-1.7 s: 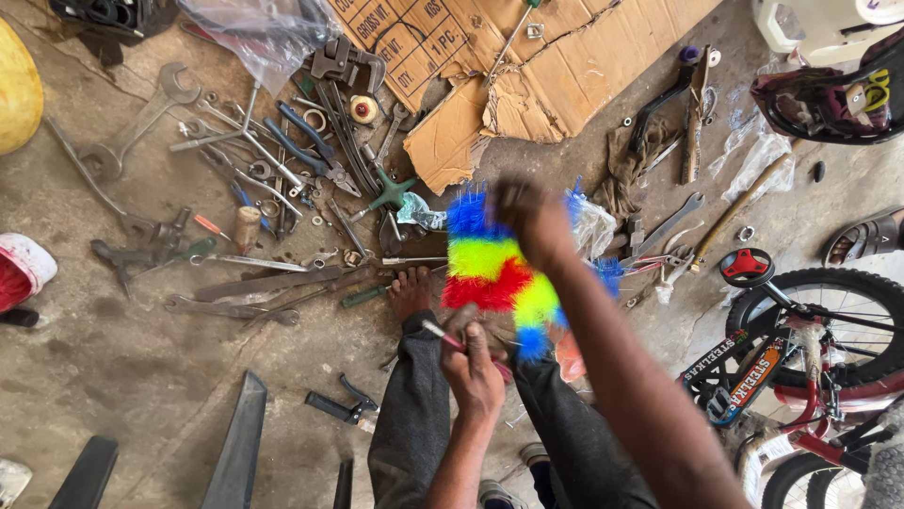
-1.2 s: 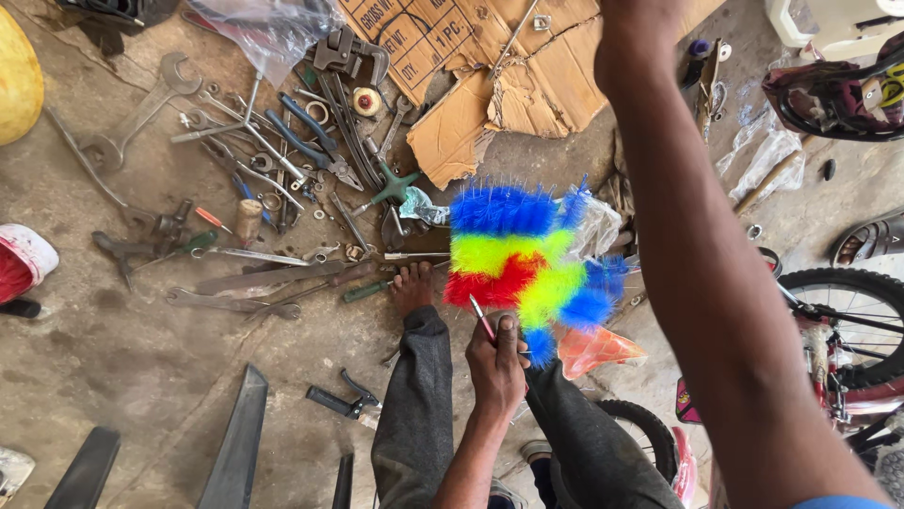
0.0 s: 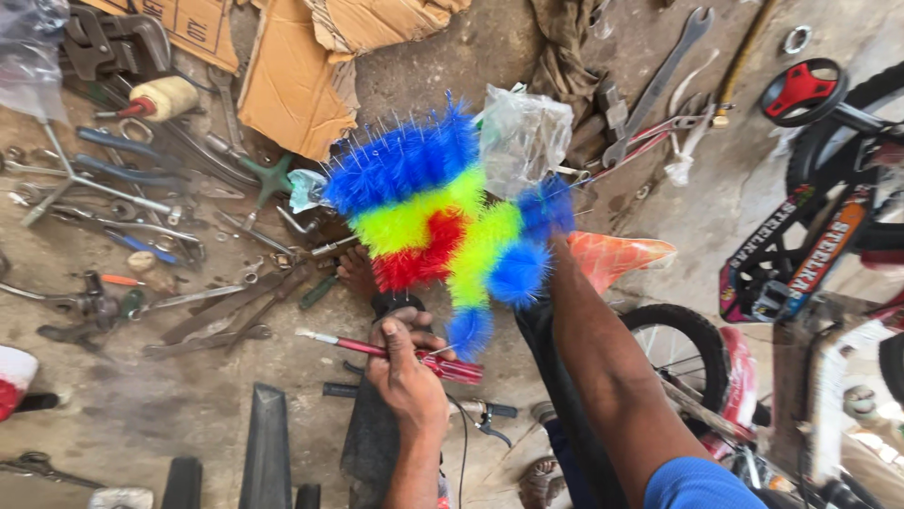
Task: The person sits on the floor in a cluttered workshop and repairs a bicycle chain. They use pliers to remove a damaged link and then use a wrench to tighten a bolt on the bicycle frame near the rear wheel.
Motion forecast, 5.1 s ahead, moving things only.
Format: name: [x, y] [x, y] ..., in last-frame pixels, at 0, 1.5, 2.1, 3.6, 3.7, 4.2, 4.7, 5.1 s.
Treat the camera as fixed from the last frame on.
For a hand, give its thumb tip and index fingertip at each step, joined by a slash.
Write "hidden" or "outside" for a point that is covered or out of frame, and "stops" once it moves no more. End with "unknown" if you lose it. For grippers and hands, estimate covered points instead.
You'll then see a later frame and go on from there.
red-handled screwdriver: [393, 355] [412, 403] hidden hidden hidden hidden hidden hidden
left hand: [388, 322]/[412, 313] [408, 384]/[419, 375] unknown
right hand: [522, 194]/[523, 194] [660, 316]/[660, 311] unknown

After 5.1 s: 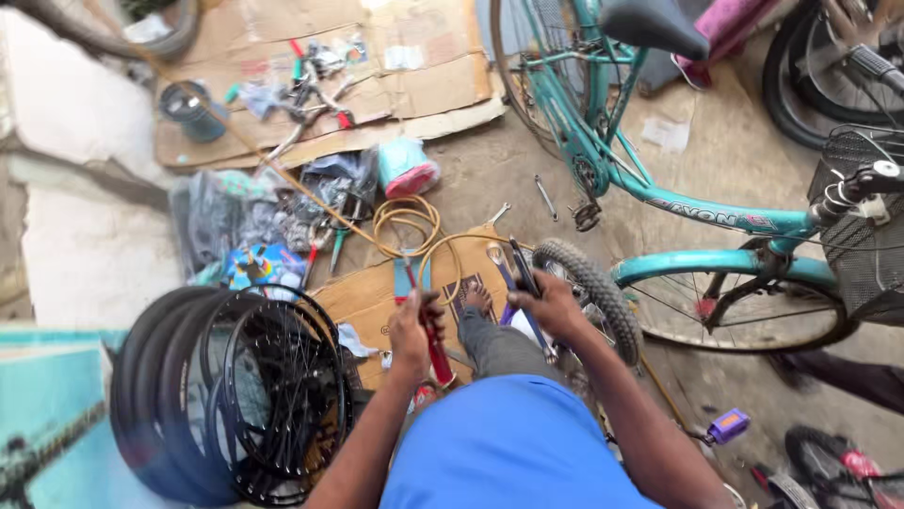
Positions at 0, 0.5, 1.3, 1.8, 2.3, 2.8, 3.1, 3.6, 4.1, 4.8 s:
red-handled screwdriver: [427, 322] [453, 193] [490, 4] outside outside outside outside outside outside [489, 160]
steel pliers: [524, 269] [606, 189] [592, 53] [590, 9] [523, 16] outside outside outside [370, 31] [483, 193]
long ring spanner: [520, 297] [588, 206] [577, 53] [573, 16] [502, 8] hidden hidden hidden hidden hidden
left hand: [412, 283]/[435, 288] [458, 147]/[472, 158] outside outside outside outside outside outside outside [491, 143]/[495, 145]
right hand: [512, 290]/[518, 278] [581, 200]/[583, 197] [571, 53]/[576, 63] [574, 8]/[580, 20] [511, 7]/[518, 20] outside outside outside/[447, 9] [351, 27]/[355, 36] [474, 188]/[479, 201]

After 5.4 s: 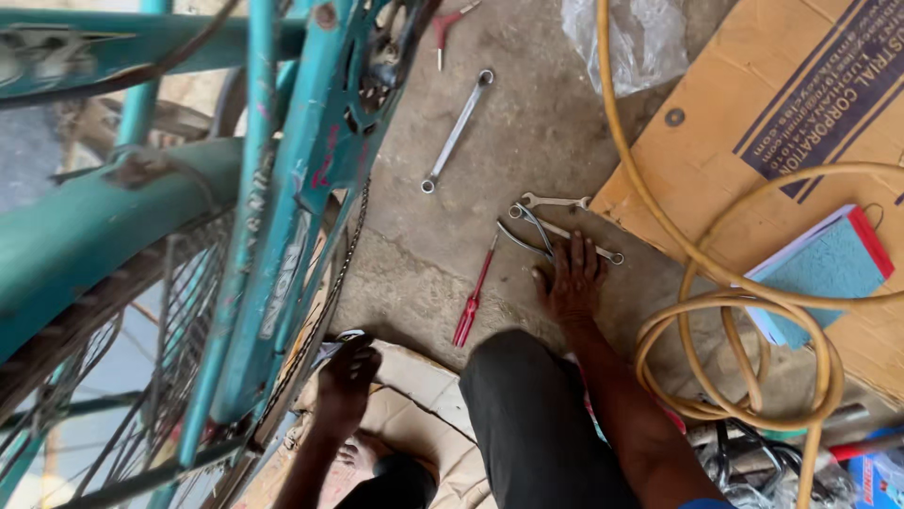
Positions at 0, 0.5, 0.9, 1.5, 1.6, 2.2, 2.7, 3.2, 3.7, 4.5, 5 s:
slim steel spanner: hidden hidden [547, 240] [540, 218] [533, 221] [254, 476] [245, 508] outside outside outside [619, 234]
small dark bolt with nut: hidden hidden hidden hidden hidden hidden hidden hidden [212, 476] [234, 466] [203, 501]
left hand: [374, 357]/[369, 338] [327, 468]/[307, 449] [302, 465]/[290, 452] outside [228, 488]/[205, 494] outside [201, 495]/[197, 494] [205, 488]/[190, 469] [207, 495]/[192, 473] [204, 485]/[201, 467] [206, 494]/[190, 500]
right hand: [534, 269]/[558, 240] [542, 251]/[559, 231] [560, 246]/[572, 236] [555, 214]/[557, 207] [545, 209]/[546, 202] [296, 409]/[279, 385] outside/[212, 472] [254, 485]/[226, 461] [242, 461]/[229, 455] [271, 441]/[255, 428] [576, 211]/[585, 201]

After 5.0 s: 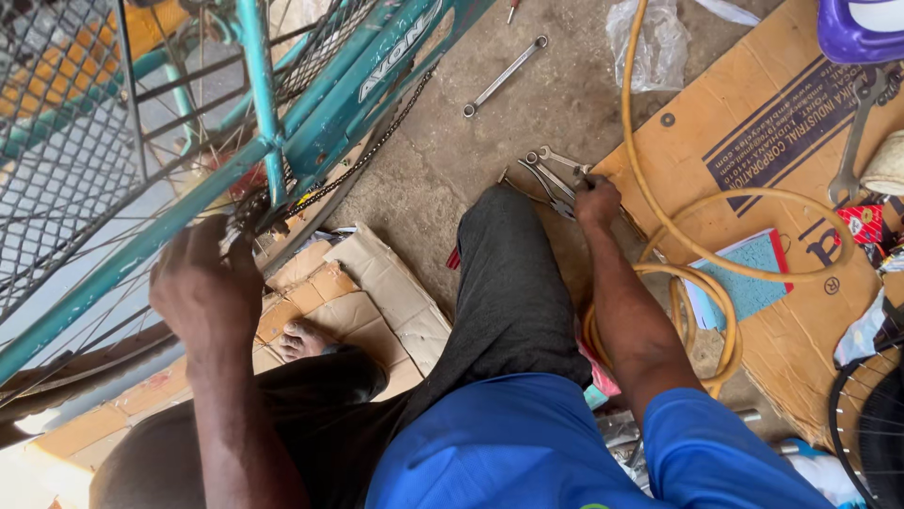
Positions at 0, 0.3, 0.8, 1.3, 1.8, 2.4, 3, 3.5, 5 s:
steel pliers: [549, 192] [549, 192] [549, 192] [550, 196] [583, 196] [461, 300] [436, 310] [438, 305] [450, 310]
small dark bolt with nut: [233, 238] [298, 289] [384, 252] [372, 269] [379, 265] [369, 255] [381, 271] [386, 267] [399, 263]
left hand: [237, 235]/[224, 229] [316, 292]/[308, 277] [376, 256]/[380, 244] [362, 271]/[382, 257] [376, 278]/[381, 250] [360, 266]/[373, 243] [373, 277]/[386, 258] [382, 275]/[391, 257] [390, 270]/[401, 253]
right hand: [578, 180]/[586, 176] [552, 157]/[564, 161] [395, 266]/[392, 249] [557, 206]/[555, 194] [586, 177]/[585, 170] [462, 343]/[454, 323] [461, 351]/[437, 331] [455, 322]/[446, 327] [471, 323]/[451, 317]

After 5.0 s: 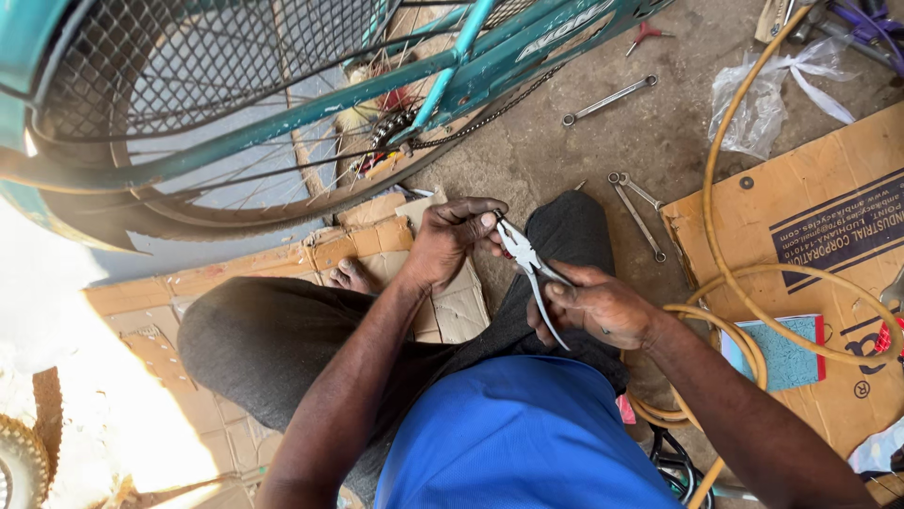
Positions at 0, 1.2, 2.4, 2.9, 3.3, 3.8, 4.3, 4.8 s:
steel pliers: [533, 271] [528, 183] stops
small dark bolt with nut: [499, 216] [478, 214] [483, 232] [480, 228] [488, 231] [495, 235] [504, 229] [514, 228]
left hand: [490, 218]/[502, 208] [471, 205]/[482, 204] [484, 224]/[483, 230] [471, 221]/[473, 228] [482, 222]/[487, 230] [494, 230]/[494, 237] [497, 235]/[501, 232] [508, 233]/[503, 229]
right hand: [555, 283]/[527, 280] [479, 221]/[482, 206] [481, 242]/[484, 224] [481, 238]/[487, 221] [493, 242]/[492, 223] [495, 245]/[495, 224] [502, 241]/[503, 220] [530, 221]/[517, 215]

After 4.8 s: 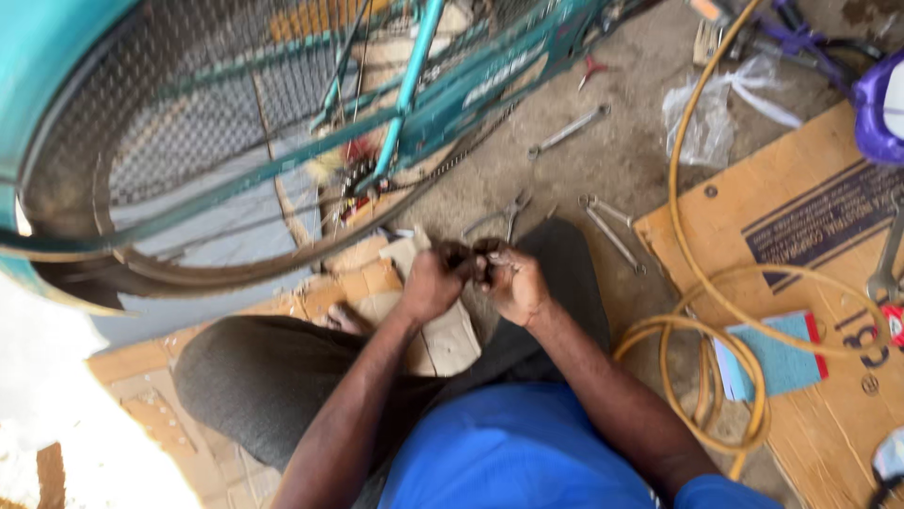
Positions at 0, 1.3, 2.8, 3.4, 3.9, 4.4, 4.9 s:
bicycle chain: [459, 158] [433, 224] [437, 209] [446, 196] stops
left hand: [477, 263]/[473, 261] [501, 138]/[501, 149] [496, 124]/[501, 128] [506, 135]/[508, 138] [502, 126]/[507, 133] stops
right hand: [497, 250]/[485, 246] [507, 199]/[503, 199] stops

